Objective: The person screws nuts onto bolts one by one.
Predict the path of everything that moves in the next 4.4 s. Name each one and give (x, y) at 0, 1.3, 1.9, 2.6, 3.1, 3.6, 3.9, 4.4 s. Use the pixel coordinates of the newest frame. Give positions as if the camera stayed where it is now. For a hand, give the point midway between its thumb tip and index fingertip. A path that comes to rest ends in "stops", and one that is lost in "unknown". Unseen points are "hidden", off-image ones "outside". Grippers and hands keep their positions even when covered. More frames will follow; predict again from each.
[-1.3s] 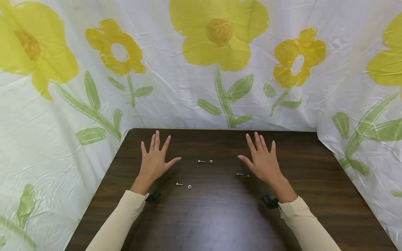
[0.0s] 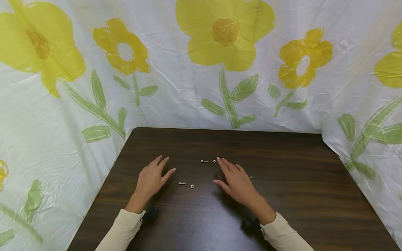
silver hex nut: (192, 186) (192, 186) (192, 186) (192, 186) (192, 185) (194, 183) (195, 179) (203, 173)
left hand: (169, 164) (176, 181) (177, 183) (179, 185) (179, 185) (178, 184) (178, 183) (183, 179)
right hand: (213, 171) (194, 185) (188, 186) (188, 187) (188, 188) (192, 185) (192, 180) (199, 173)

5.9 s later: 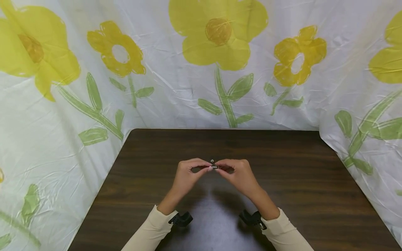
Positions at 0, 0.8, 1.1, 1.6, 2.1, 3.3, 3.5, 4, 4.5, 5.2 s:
silver bolt: (214, 167) (215, 164) (216, 162) (217, 160) stops
silver hex nut: (218, 167) (219, 164) (220, 163) (222, 160) stops
left hand: (209, 168) (210, 164) (210, 163) (212, 161) stops
right hand: (213, 168) (216, 166) (217, 164) (219, 161) (220, 160) (220, 157) (219, 160) stops

